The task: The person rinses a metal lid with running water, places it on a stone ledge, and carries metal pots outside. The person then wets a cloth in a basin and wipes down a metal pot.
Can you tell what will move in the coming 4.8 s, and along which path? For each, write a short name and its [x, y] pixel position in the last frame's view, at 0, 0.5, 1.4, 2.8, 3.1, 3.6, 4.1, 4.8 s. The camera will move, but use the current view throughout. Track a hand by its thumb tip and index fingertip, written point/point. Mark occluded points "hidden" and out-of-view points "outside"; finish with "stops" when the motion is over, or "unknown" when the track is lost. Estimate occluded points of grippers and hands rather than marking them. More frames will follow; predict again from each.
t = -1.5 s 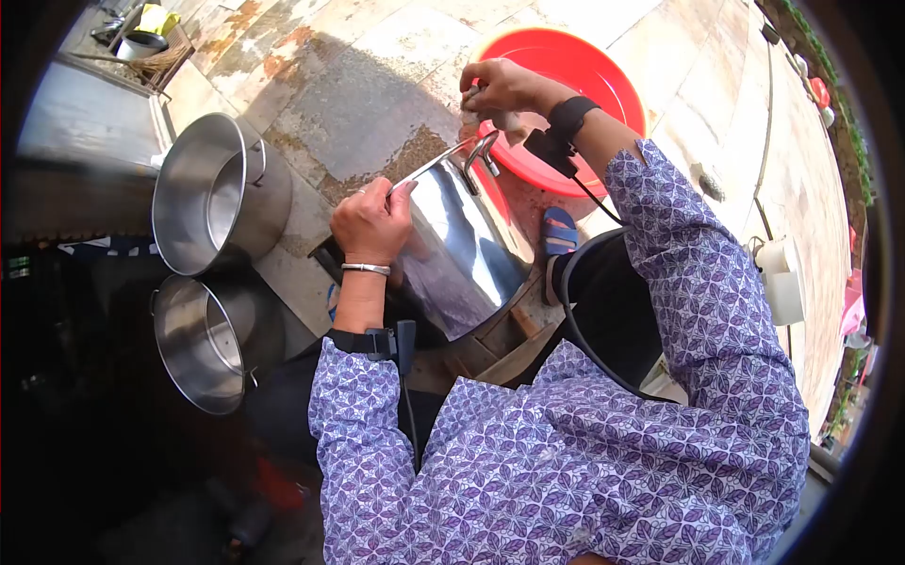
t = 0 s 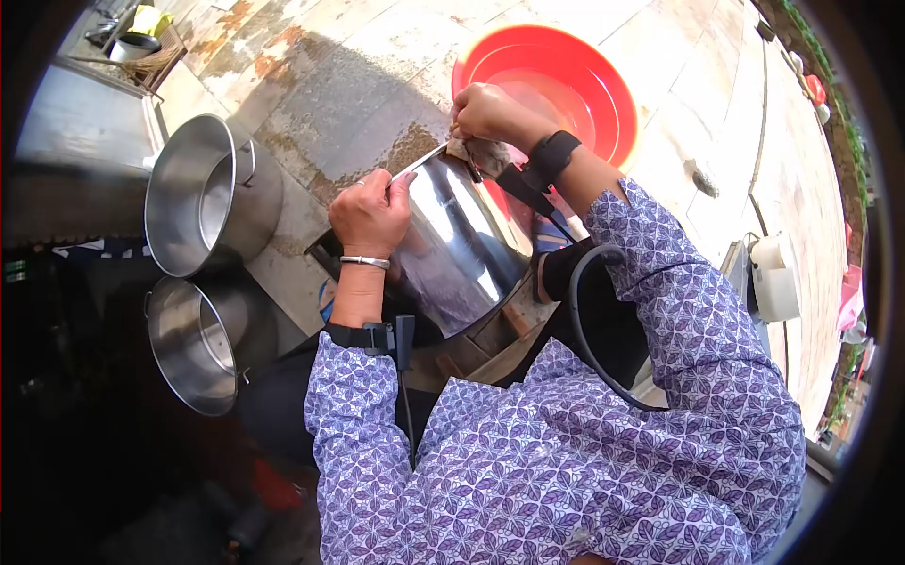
shiny steel stockpot: [438, 247] [437, 240] [440, 215] [423, 213] [432, 215] [444, 210] [412, 201] [414, 221]
beige stained cloth: [481, 153] [490, 161] [461, 127] [470, 141] [466, 155] [465, 152] [478, 170] [447, 155]
left hand: [407, 170]/[387, 191] [395, 192]/[364, 205] [391, 163]/[375, 180] [389, 146]/[380, 167] [389, 148]/[383, 168] [388, 157]/[380, 175] [345, 159]/[339, 159] [353, 156]/[353, 160]
right hand: [461, 117]/[459, 116] [485, 136]/[483, 138] [461, 108]/[456, 107] [416, 158]/[417, 126] [436, 175]/[434, 155] [434, 172]/[434, 155] [478, 162]/[475, 150] [420, 128]/[412, 119]

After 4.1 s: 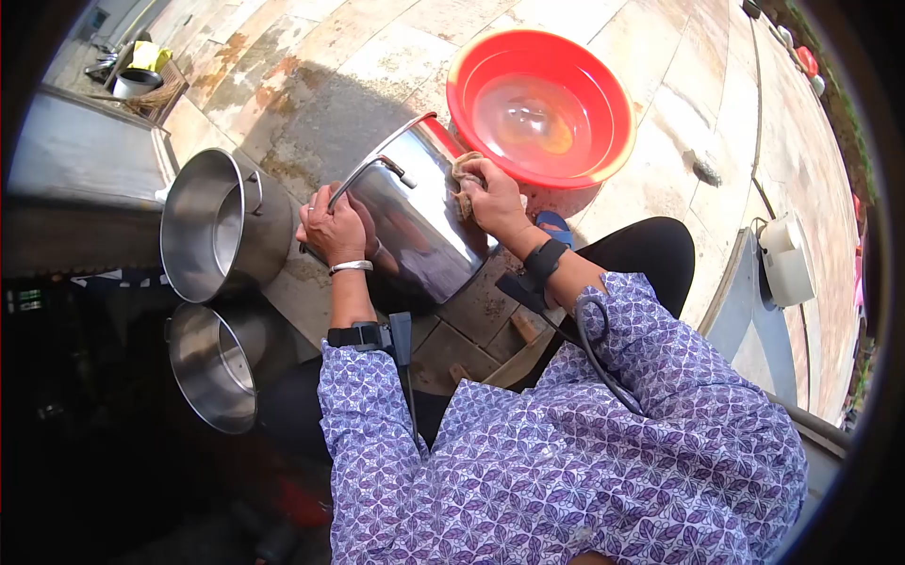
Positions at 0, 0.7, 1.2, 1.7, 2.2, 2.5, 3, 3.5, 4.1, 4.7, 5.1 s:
shiny steel stockpot: [406, 219] [408, 237] [395, 258] [389, 266] [388, 267] [373, 269] [353, 276] [362, 271] [413, 262] [397, 219] [424, 213]
beige stained cloth: [467, 184] [430, 173] [384, 193] [413, 223] [415, 223] [406, 221] [417, 228] [446, 231] [453, 220] [425, 162] [425, 166]
left hand: [340, 185]/[335, 185] [346, 181]/[347, 186] [324, 191]/[329, 191] [307, 202]/[315, 202] [312, 198]/[311, 192] [327, 219]/[303, 212] [359, 201]/[363, 210] [376, 191]/[382, 208] [356, 191]/[356, 185] [329, 207]/[327, 216] [385, 194]/[378, 208]
right hand: [465, 176]/[462, 165] [403, 151]/[395, 143] [372, 188]/[350, 186] [381, 194]/[367, 186] [394, 202]/[378, 198] [357, 201]/[344, 200] [387, 202]/[367, 201] [405, 191]/[394, 184] [432, 193]/[418, 192] [416, 146]/[413, 140] [396, 182]/[389, 168]

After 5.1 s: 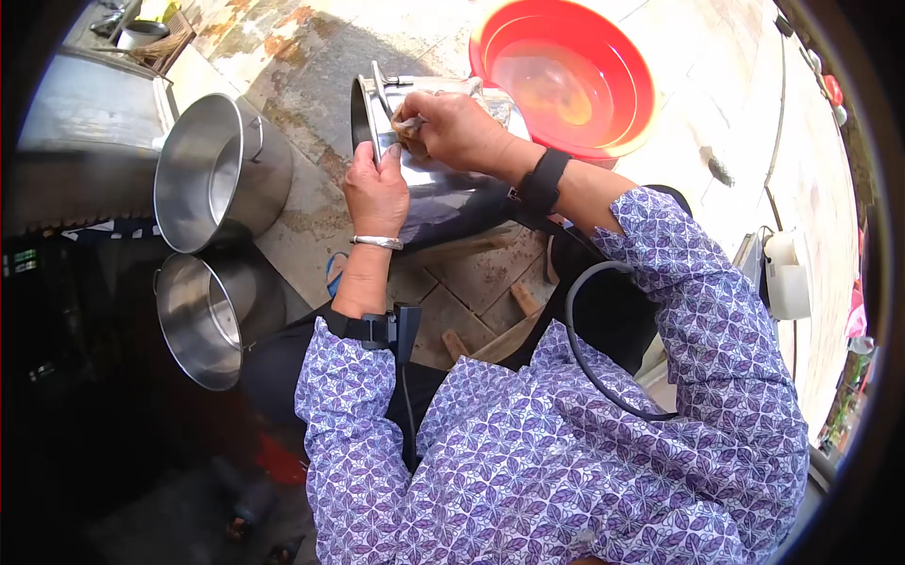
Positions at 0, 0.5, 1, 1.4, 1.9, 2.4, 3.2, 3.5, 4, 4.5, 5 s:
shiny steel stockpot: [438, 167] [420, 176] [435, 171] [449, 164] [444, 171] [430, 175] [438, 167] [444, 161] [437, 147] [432, 139] [410, 136]
beige stained cloth: [445, 116] [459, 137] [452, 118] [439, 115] [413, 127] [424, 115] [448, 138] [480, 92] [447, 121] [450, 93] [462, 79]
left hand: [398, 143]/[388, 157] [376, 167]/[373, 179] [405, 161]/[399, 169] [419, 172]/[410, 176] [410, 166]/[403, 172] [425, 175]/[416, 177] [419, 164]/[411, 149] [483, 200]/[475, 168] [460, 196]/[455, 174] [433, 191]/[428, 162] [400, 185]/[391, 153]
right hand: [411, 130]/[405, 115] [444, 131]/[441, 121] [440, 106]/[441, 102] [432, 96]/[429, 92] [417, 121]/[411, 118] [411, 105]/[413, 105] [431, 164]/[433, 159] [446, 102]/[438, 96] [442, 121]/[439, 108] [426, 94]/[429, 97] [443, 96]/[441, 83]

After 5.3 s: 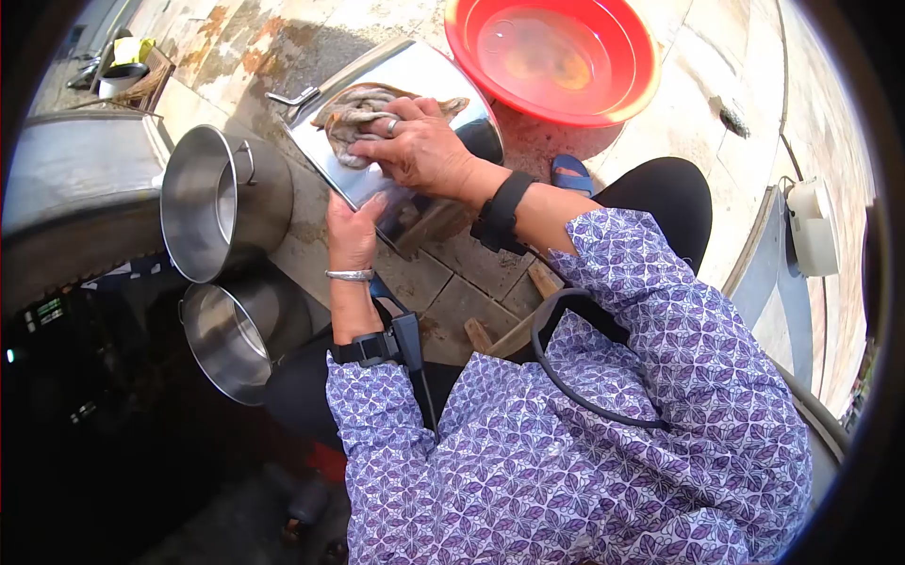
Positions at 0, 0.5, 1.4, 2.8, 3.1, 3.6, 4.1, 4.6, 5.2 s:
shiny steel stockpot: [393, 144] [378, 148] [360, 153] [343, 138] [348, 130] [341, 123] [337, 117] [354, 151] [359, 134]
beige stained cloth: [365, 119] [398, 89] [413, 43] [318, 136] [303, 73] [268, 109] [309, 54] [417, 80] [370, 219]
left hand: [384, 186]/[368, 156] [365, 194]/[351, 170] [276, 154]/[278, 171] [262, 166]/[277, 174] [313, 209]/[319, 208] [308, 199]/[317, 198] [301, 159]/[316, 167] [337, 122]/[324, 132] [319, 168]/[291, 155]
right hand: [384, 152]/[364, 143] [408, 117]/[389, 109] [405, 56]/[395, 45] [351, 162]/[315, 164] [286, 93]/[282, 87] [286, 142]/[270, 145] [309, 79]/[301, 70] [413, 65]/[409, 62] [374, 214]/[367, 209]

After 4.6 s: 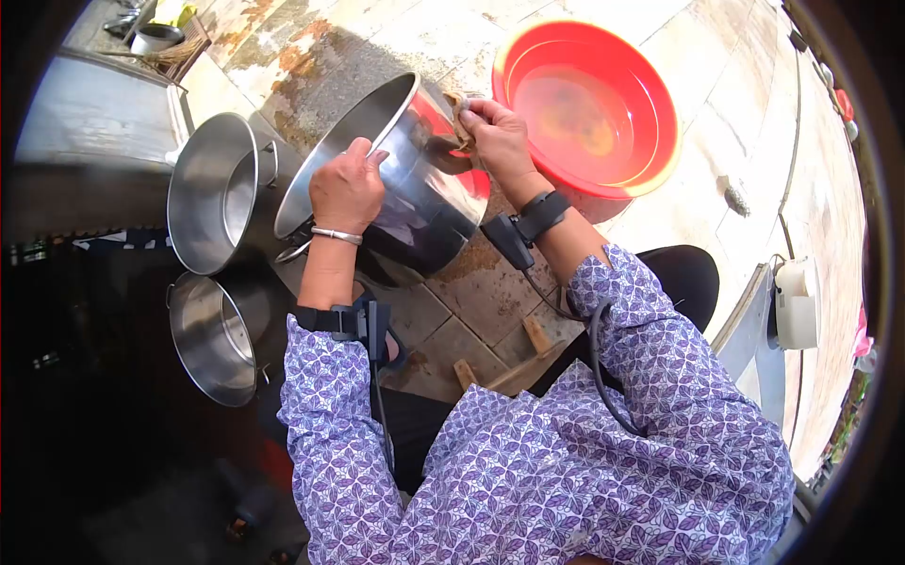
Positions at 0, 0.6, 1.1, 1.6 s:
shiny steel stockpot: [392, 181] [398, 165] [403, 161] [402, 143]
beige stained cloth: [460, 124] [392, 246] [469, 196] [466, 141]
left hand: [381, 149]/[367, 156] [355, 189]/[330, 170] [338, 172]/[316, 148] [346, 139]/[327, 111]
right hand: [460, 109]/[456, 105] [397, 243]/[389, 236] [444, 237]/[445, 234] [469, 191]/[460, 187]

